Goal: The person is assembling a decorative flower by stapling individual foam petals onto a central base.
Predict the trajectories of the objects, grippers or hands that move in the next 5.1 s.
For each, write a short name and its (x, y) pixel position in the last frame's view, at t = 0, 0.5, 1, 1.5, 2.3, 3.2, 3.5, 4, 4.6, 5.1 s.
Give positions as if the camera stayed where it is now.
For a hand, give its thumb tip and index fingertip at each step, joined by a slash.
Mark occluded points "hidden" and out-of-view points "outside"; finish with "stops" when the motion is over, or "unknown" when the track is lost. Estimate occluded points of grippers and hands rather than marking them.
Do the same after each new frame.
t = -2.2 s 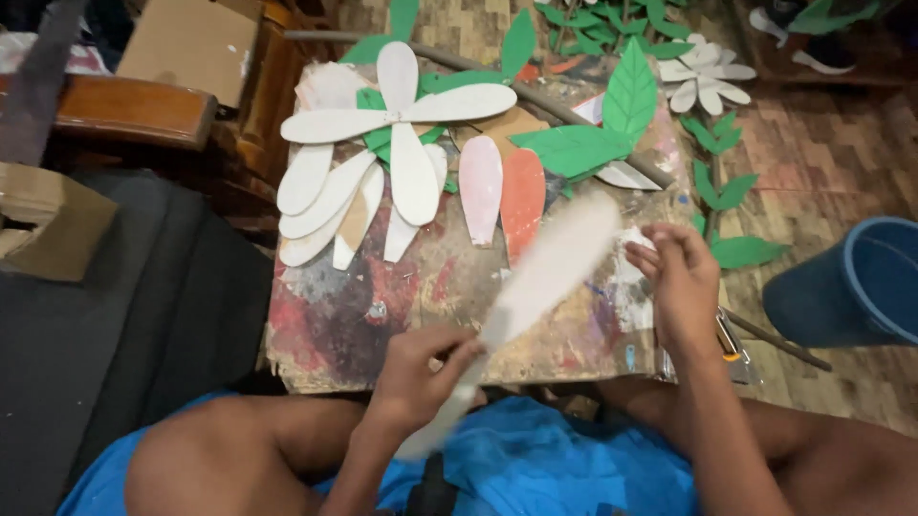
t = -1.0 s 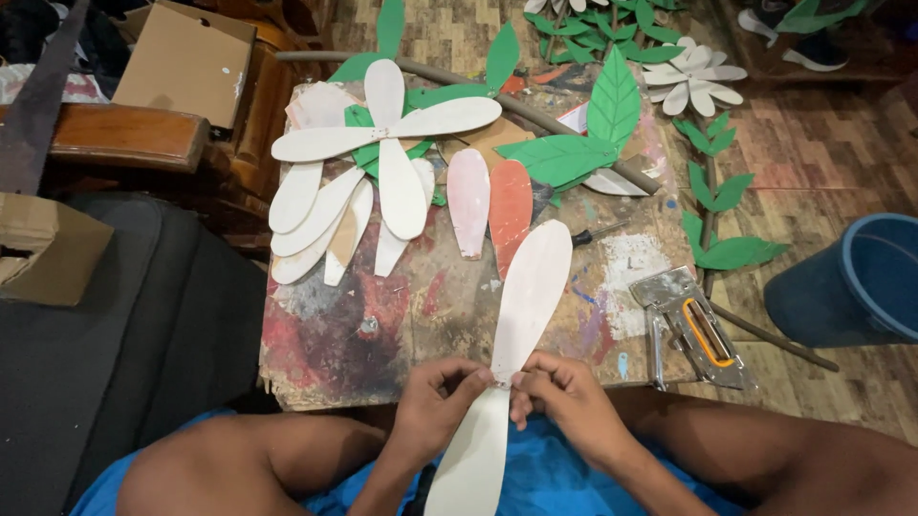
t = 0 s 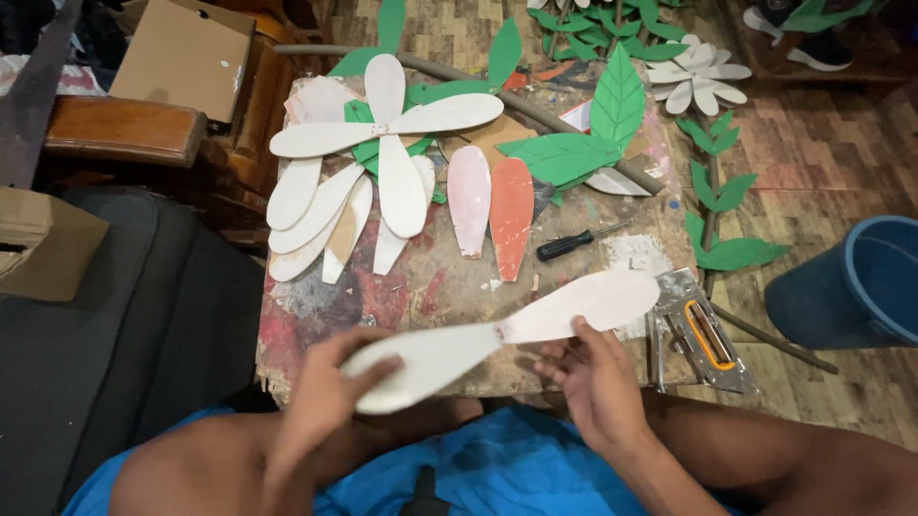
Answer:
joined pair of white petals: (501, 333) (497, 328) (498, 326) (457, 351) (454, 339) stops
white petal with red back: (317, 209) (317, 209) (317, 209) (317, 209) (321, 199) (283, 219) (480, 348) (535, 321) (501, 374) (484, 386)
white petal with tan marks: (294, 193) (294, 193) (294, 193) (294, 193) (294, 193) (294, 193) (294, 193) (274, 187) (317, 299) (318, 314)
left hand: (398, 363)/(395, 340) (362, 337)/(370, 325) (363, 334)/(362, 314) (342, 344)/(349, 344) (322, 249)/(314, 228) (282, 187)/(259, 178) (395, 286)/(407, 302) (252, 211)/(237, 214) (234, 270)/(249, 272) (242, 274)/(275, 278)
right hand: (579, 321)/(574, 338) (577, 325)/(572, 341) (577, 325)/(582, 342) (517, 381)/(512, 392) (517, 424)/(521, 350) (489, 405)/(497, 337) (493, 384)/(495, 357) (540, 357)/(539, 330) (517, 377)/(503, 372) (502, 376)/(489, 380)

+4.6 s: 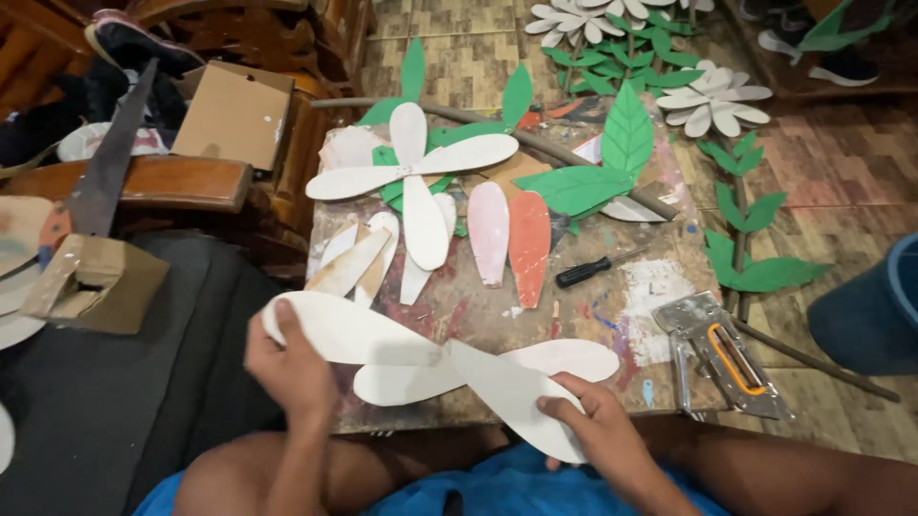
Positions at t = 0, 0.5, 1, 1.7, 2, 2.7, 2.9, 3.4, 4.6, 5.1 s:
white petal with red back: (519, 400) (504, 412) (520, 407) (536, 402) (525, 412) (476, 459) (482, 460) (514, 442) (495, 448) (515, 404)
white petal with tan marks: (349, 330) (350, 344) (352, 343) (388, 357) (408, 445) (450, 480) (458, 475) (488, 448) (466, 459) (467, 449)
left hand: (277, 305)/(290, 306) (284, 308)/(312, 311) (286, 308)/(309, 307) (339, 308)/(349, 297) (451, 361)/(465, 347) (516, 423)/(525, 425) (519, 434)/(513, 448) (522, 443)/(496, 452) (517, 396)/(508, 419) (542, 375)/(553, 376)
right hand: (538, 404)/(525, 398) (523, 403)/(511, 406) (536, 395)/(532, 404) (550, 388)/(546, 446) (521, 419)/(537, 451) (535, 408)/(528, 398) (528, 419)/(531, 410) (537, 432)/(538, 429) (527, 380)/(535, 387) (552, 342)/(562, 352)

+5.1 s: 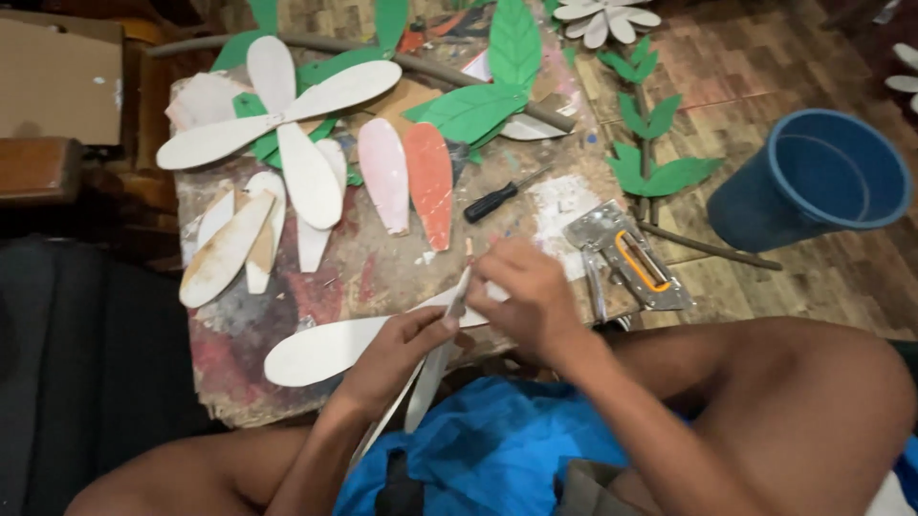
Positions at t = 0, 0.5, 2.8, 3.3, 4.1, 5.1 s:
white petal with red back: (438, 351) (392, 348) (372, 275) (372, 275) (372, 275) (367, 287)
white petal with tan marks: (393, 409) (361, 427) (353, 337) (371, 325) (283, 325) (289, 302)
left hand: (460, 315)/(475, 314) (433, 305)/(425, 303) outside (391, 351)/(372, 313) (242, 305)/(275, 303) (361, 306)/(292, 269)
right hand: (465, 279)/(476, 288) (462, 273)/(458, 260) (453, 302)/(445, 266) (452, 330)/(441, 307) (412, 288)/(407, 252) (437, 248)/(438, 243)

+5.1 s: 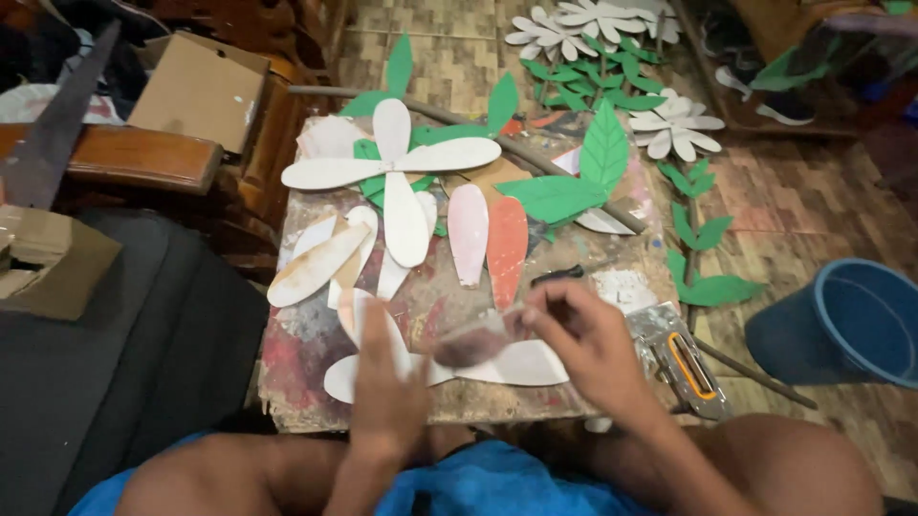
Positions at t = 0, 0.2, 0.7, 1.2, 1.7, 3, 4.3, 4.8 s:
white petal with red back: (480, 338) (492, 372) (502, 395) (500, 399) (475, 438) (457, 430) stops
black-handled screwdriver: (571, 274) (571, 274) (571, 274) (571, 274) (560, 273) (582, 360) (494, 401) (496, 414)
left hand: (428, 347)/(376, 300) (499, 399)/(474, 329) (517, 431)/(522, 366) (513, 440)/(518, 366) (485, 422)/(506, 401) (476, 397)/(489, 381) (481, 382)/(468, 426) (487, 388)/(489, 431)
right hand: (526, 315)/(527, 310) (511, 352)/(510, 333) (525, 370)/(524, 358) (523, 377)/(530, 372) (548, 313)/(547, 257) (611, 353)/(606, 356) (496, 419)/(493, 405) (492, 426)/(484, 412)

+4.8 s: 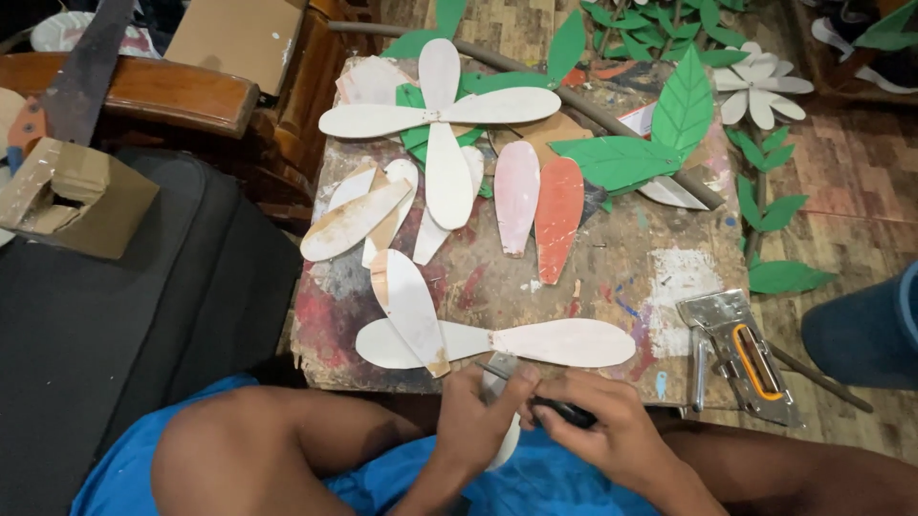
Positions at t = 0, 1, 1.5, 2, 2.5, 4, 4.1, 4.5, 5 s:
white petal with red back: (499, 407) (499, 405) (494, 417) (489, 411) (517, 440) (525, 430) (525, 431) (514, 414) (491, 393)
black-handled screwdriver: (545, 400) (555, 399) (538, 383) (550, 376) (571, 370) (551, 379) (549, 380) (572, 358) (564, 386)
left hand: (534, 370)/(532, 414) (528, 379)/(526, 394) (525, 366)/(517, 418) (523, 373)/(527, 397) (553, 427)/(557, 439) (548, 409)/(558, 441) (545, 409)/(557, 440) (526, 395)/(528, 423) (513, 385)/(521, 358)
right hand: (538, 412)/(531, 395) (549, 411)/(548, 395) (546, 406)/(543, 393) (551, 396)/(551, 364) (549, 392)/(547, 410) (538, 394)/(539, 410) (538, 396)/(542, 416) (559, 380)/(551, 382) (532, 393)/(535, 389)

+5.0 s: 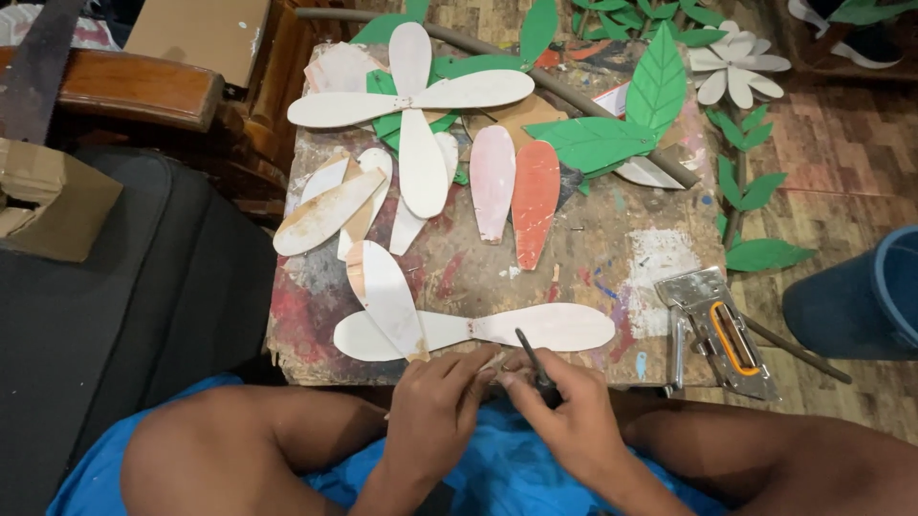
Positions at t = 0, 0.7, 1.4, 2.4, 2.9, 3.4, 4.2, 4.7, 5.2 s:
white petal with red back: (466, 381) (454, 384) (445, 381) (452, 375) (457, 385) (407, 369) (508, 412) (510, 402) (509, 379)
black-handled screwdriver: (538, 371) (544, 381) (547, 365) (553, 360) (540, 364) (541, 356) (539, 370) (535, 375) (540, 357)
left hand: (488, 373)/(496, 345) (497, 375)/(509, 347) (495, 371)/(505, 337) (491, 374)/(500, 337) (506, 376)/(509, 335) (457, 347)/(457, 310) (463, 349)/(460, 340) (467, 352)/(464, 344) (425, 323)/(426, 328)
right hand: (507, 379)/(511, 376) (522, 381)/(526, 386) (527, 370)/(530, 381) (518, 365)/(516, 370) (529, 371)/(533, 367) (533, 375)/(553, 385) (511, 382)/(504, 374) (514, 383)/(518, 391) (529, 368)/(548, 375)

